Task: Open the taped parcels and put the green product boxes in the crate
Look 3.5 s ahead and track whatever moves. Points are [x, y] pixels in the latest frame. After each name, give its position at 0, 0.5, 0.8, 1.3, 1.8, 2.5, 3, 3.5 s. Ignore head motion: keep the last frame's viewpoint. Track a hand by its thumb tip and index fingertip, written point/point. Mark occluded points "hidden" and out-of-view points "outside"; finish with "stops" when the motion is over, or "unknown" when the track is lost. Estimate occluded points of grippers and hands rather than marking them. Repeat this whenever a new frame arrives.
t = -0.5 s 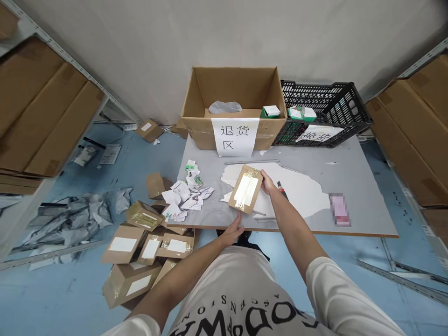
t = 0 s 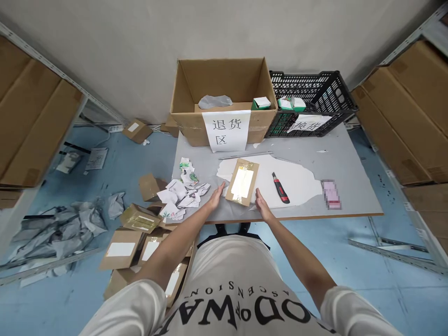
left hand: [218, 184]/[224, 181] [228, 195]/[231, 186] [244, 208]/[239, 194] [246, 210]/[243, 198] [208, 180]/[214, 176] [217, 177]/[221, 175] [218, 175]/[220, 176] [210, 184]/[218, 183]
right hand: [256, 198]/[253, 188] [259, 180]/[249, 177] [253, 180]/[248, 175] [253, 181]/[249, 175] [260, 207]/[267, 193] [264, 180]/[261, 179] unknown

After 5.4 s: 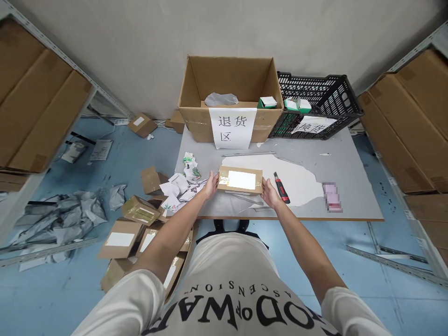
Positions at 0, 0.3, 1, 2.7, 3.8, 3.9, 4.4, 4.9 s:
left hand: [212, 170]/[226, 172] [219, 174]/[221, 171] [240, 204]/[238, 186] [219, 176]/[221, 171] [218, 183]/[224, 182] [220, 184]/[225, 182] [224, 181]/[224, 175] [226, 182]/[225, 180]
right hand: [269, 179]/[258, 176] [271, 184]/[272, 178] [278, 191]/[282, 185] [261, 177]/[259, 177] [254, 195]/[257, 184] [256, 192]/[257, 185] [263, 180]/[261, 184] [259, 179]/[262, 186]

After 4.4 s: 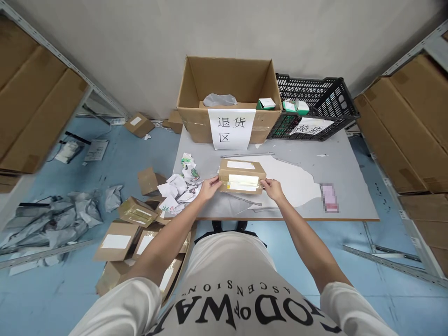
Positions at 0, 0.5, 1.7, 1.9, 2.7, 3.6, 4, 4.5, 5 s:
red and black utility knife: hidden hidden [283, 178] [267, 165] [233, 177] [232, 175] [235, 176] [240, 175] [234, 176]
left hand: [223, 182]/[223, 176] [225, 184]/[224, 181] [235, 201]/[233, 185] stops
right hand: [261, 181]/[260, 185] [257, 180]/[260, 187] [285, 187]/[286, 179] [271, 176]/[268, 164] [243, 181]/[234, 175] [243, 178]/[233, 174] [249, 178]/[237, 175] [251, 178]/[241, 172] [244, 179]/[235, 175]

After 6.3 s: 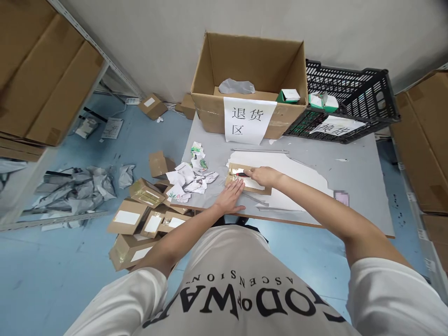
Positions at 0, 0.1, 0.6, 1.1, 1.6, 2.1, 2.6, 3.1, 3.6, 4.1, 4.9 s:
small taped cardboard parcel with white label: [250, 179] [249, 179] [248, 179] [250, 180] [251, 179] [252, 179] [252, 179] [252, 179] [252, 179] [245, 168] [245, 168]
red and black utility knife: [244, 174] [243, 173] [257, 177] [272, 182] [293, 189] [296, 193] [286, 197] [284, 197] [286, 198] [279, 186] [279, 192]
left hand: [245, 209]/[244, 185] [245, 209]/[245, 185] [246, 209]/[245, 185] [246, 210]/[246, 186] [246, 210]/[246, 185] [248, 197]/[248, 181] [263, 196]/[266, 168] [264, 198]/[265, 168] [262, 197]/[266, 168] [255, 185]/[260, 158] [255, 184]/[259, 158]
right hand: [254, 178]/[245, 175] [255, 178]/[245, 175] [267, 180]/[257, 177] [283, 187]/[274, 181] [307, 196]/[294, 188] [300, 201]/[296, 190] [288, 202]/[287, 191] [286, 202]/[284, 191] [288, 202]/[284, 191] [281, 189]/[278, 179] [279, 193]/[275, 184]

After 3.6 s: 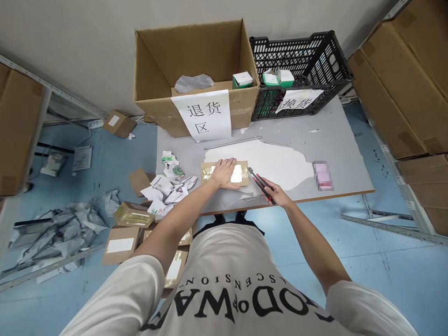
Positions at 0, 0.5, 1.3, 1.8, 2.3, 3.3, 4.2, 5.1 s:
small taped cardboard parcel with white label: [225, 174] [216, 165] [217, 165] [218, 165] [216, 165] stops
red and black utility knife: [261, 184] [251, 174] [253, 180] [266, 180] [242, 172] [235, 143] [259, 173] [258, 187]
left hand: [240, 189]/[237, 159] [231, 179]/[229, 151] [230, 177]/[229, 150] [221, 174]/[215, 147] [190, 145]/[202, 154] [188, 170]/[204, 172] [194, 159]/[206, 161] [202, 176]/[212, 171]
right hand: [264, 187]/[261, 177] [254, 176]/[252, 167] [254, 181]/[250, 172] [268, 182]/[268, 173] [243, 176]/[243, 173] [236, 141]/[236, 142] [262, 178]/[263, 176] [220, 151]/[220, 155]

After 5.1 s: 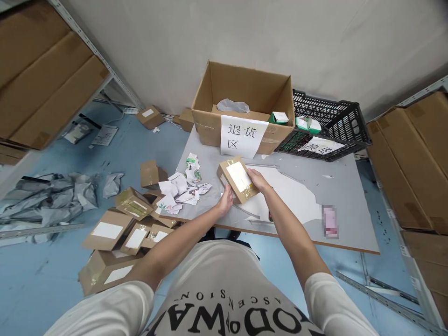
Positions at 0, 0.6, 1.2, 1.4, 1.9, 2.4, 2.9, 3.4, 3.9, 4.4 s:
red and black utility knife: [270, 214] [270, 214] [270, 214] [274, 204] [275, 198] [269, 200] [270, 204] [271, 210] [269, 211] [277, 217]
left hand: [225, 186]/[233, 185] [231, 196]/[237, 194] [231, 195]/[237, 196] [241, 199]/[240, 193] [241, 193]/[238, 171] unknown
right hand: [247, 169]/[245, 173] [239, 170]/[238, 173] [268, 174]/[265, 170] [276, 199]/[279, 196] [271, 206]/[274, 204] [268, 206]/[266, 202] [270, 208]/[267, 205] [271, 213]/[268, 211] [270, 216]/[267, 214] [277, 219]/[274, 216]

